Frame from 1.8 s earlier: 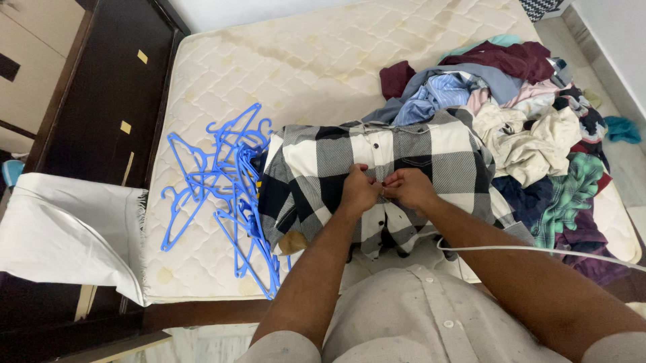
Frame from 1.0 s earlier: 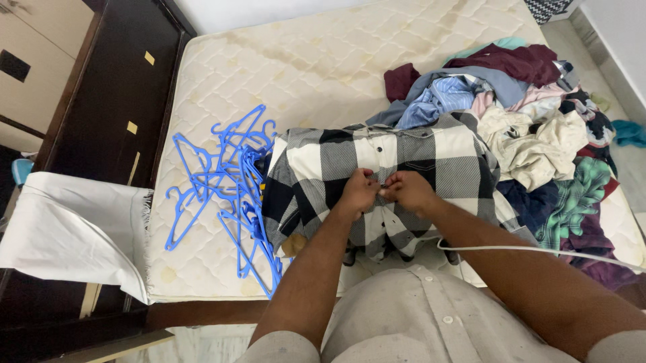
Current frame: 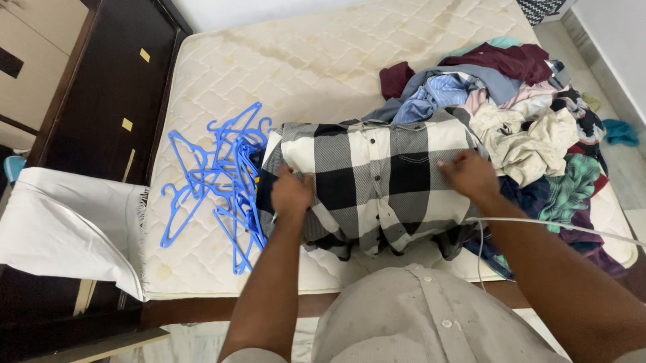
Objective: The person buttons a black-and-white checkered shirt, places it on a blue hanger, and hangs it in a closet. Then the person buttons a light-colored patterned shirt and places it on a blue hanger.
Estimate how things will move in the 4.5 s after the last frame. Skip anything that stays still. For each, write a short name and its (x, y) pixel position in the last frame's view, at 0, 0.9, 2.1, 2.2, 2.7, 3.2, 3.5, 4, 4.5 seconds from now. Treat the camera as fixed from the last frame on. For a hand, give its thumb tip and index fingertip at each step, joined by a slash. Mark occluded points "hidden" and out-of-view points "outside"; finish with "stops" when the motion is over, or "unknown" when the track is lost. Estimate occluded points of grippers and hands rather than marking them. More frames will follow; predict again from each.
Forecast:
left hand: (311, 174)/(290, 171) (285, 157)/(290, 163) (375, 192)/(371, 187) (377, 191)/(373, 188) (379, 177)/(377, 174) (380, 179)/(368, 174) (380, 180)/(369, 176) (375, 178)/(368, 172) (376, 179)/(365, 171)
right hand: (437, 165)/(458, 162) (466, 133)/(460, 132) (392, 190)/(403, 187) (392, 188)/(404, 188) (386, 179)/(391, 179) (385, 178)/(384, 182) (386, 175)/(384, 184) (381, 184)/(382, 184) (381, 186)/(383, 185)

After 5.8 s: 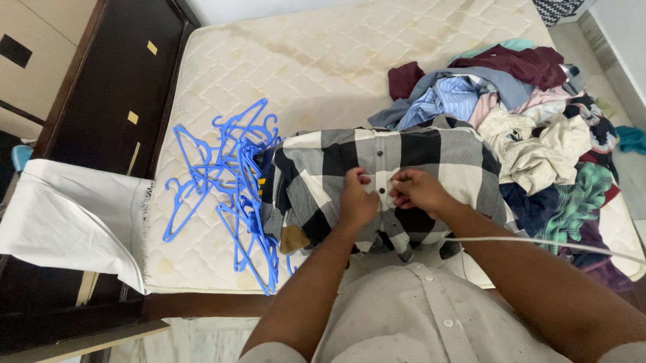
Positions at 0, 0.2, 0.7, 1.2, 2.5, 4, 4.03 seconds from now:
left hand: (374, 190)/(361, 169) (332, 183)/(305, 170) (311, 190)/(297, 185) (291, 151)/(286, 157) (361, 200)/(356, 194) (391, 186)/(389, 182) (391, 187)/(389, 182)
right hand: (396, 182)/(393, 184) (426, 170)/(431, 169) (458, 173)/(478, 170) (475, 131)/(478, 129) (395, 189)/(408, 189) (395, 186)/(399, 180) (395, 186)/(399, 181)

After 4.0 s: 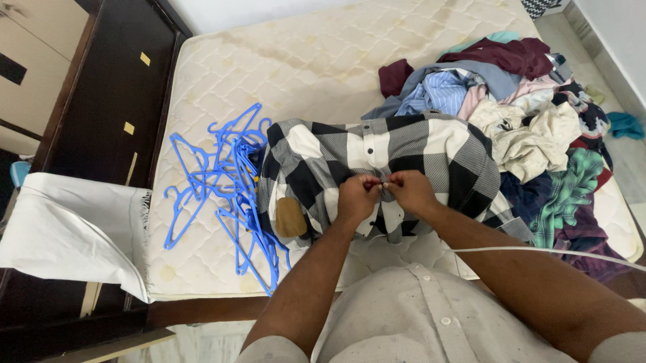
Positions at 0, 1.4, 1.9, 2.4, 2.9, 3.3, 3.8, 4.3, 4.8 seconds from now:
left hand: (380, 187)/(378, 182) (374, 187)/(362, 166) (319, 182)/(294, 181) (294, 172)/(287, 176) (304, 156)/(290, 148) (342, 177)/(324, 168) (352, 185)/(344, 171) (373, 204)/(362, 178) (373, 194)/(368, 191)
right hand: (385, 185)/(388, 180) (386, 183)/(382, 179) (444, 162)/(481, 149) (463, 146)/(471, 149) (448, 125)/(463, 103) (412, 162)/(421, 154) (400, 173)/(406, 169) (390, 181)/(395, 185) (391, 185)/(390, 185)

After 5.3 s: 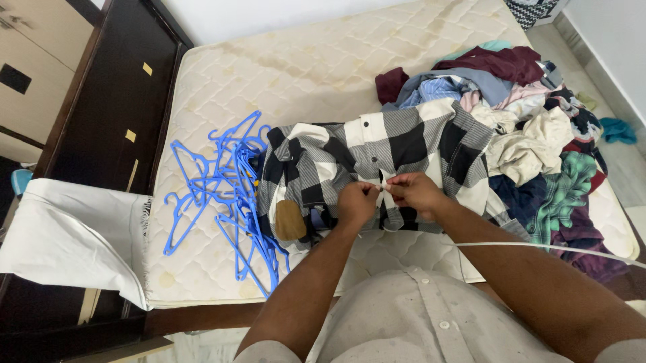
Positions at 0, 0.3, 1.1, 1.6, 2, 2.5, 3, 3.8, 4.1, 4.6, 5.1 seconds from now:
black-and-white checkered shirt: (381, 168) (381, 168) (381, 168) (379, 170) (380, 170) (378, 174) (381, 180) (380, 188) (382, 176) (391, 188) (387, 194)
left hand: (378, 187)/(376, 189) (380, 184)/(377, 187) (377, 187)/(380, 192) (379, 187)/(381, 192) (379, 189)/(379, 189) (311, 153)/(285, 145) (299, 137)/(265, 133) (303, 146)/(293, 144) (291, 136)/(293, 133) (294, 178)/(297, 163) (296, 174)/(289, 168)
right hand: (386, 186)/(384, 188) (387, 183)/(385, 185) (384, 193)/(383, 187) (383, 194)/(382, 186) (387, 188)/(383, 184) (437, 133)/(445, 128) (457, 117)/(493, 105) (448, 132)/(458, 134) (464, 116)/(462, 117) (487, 147)/(477, 141) (473, 144)/(481, 148)

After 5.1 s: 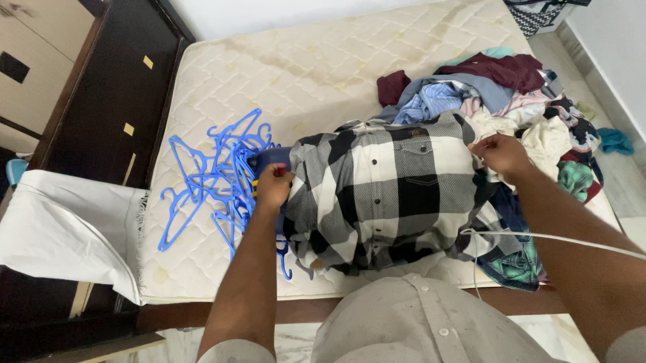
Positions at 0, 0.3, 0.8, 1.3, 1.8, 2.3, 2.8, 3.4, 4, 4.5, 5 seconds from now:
black-and-white checkered shirt: (384, 196) (385, 197) (388, 197) (390, 211) (387, 209) (386, 212) (386, 210) (385, 213) (385, 215) (388, 225) (393, 231)
blue plastic hanger: hidden hidden hidden (370, 133) (372, 128) (375, 130) (376, 128) (375, 130) (382, 127) (394, 142) (389, 152)
left hand: (293, 172)/(287, 166) (313, 168)/(301, 167) (287, 159)/(291, 146) (297, 168)/(302, 177) (307, 187)/(297, 181) (312, 186)/(298, 169) (309, 179)/(293, 165) (325, 186)/(309, 160) (324, 186)/(307, 161) (336, 200)/(331, 166) (336, 214)/(325, 182)
right hand: (470, 148)/(477, 152) (452, 161)/(465, 155) (485, 143)/(479, 143) (467, 174)/(482, 180) (471, 154)/(497, 131) (454, 165)/(468, 140) (466, 160)/(471, 161) (457, 163)/(475, 140) (427, 149)/(434, 146) (439, 170)/(449, 168) (452, 200)/(444, 159)

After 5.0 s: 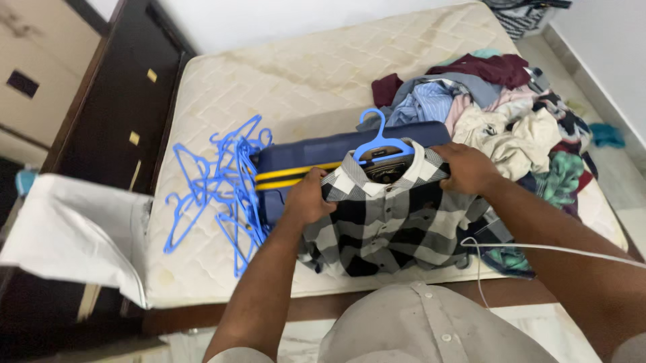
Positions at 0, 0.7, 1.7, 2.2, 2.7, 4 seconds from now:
black-and-white checkered shirt: (389, 217) (377, 255) (294, 357) outside outside outside
blue plastic hanger: (381, 142) (325, 195) (206, 306) outside outside outside
left hand: (334, 202)/(323, 173) (314, 287)/(288, 257) outside outside outside outside
right hand: (443, 186)/(433, 147) (399, 202)/(374, 173) (306, 285)/(267, 259) (253, 308)/(197, 304) (155, 359)/(94, 360) outside

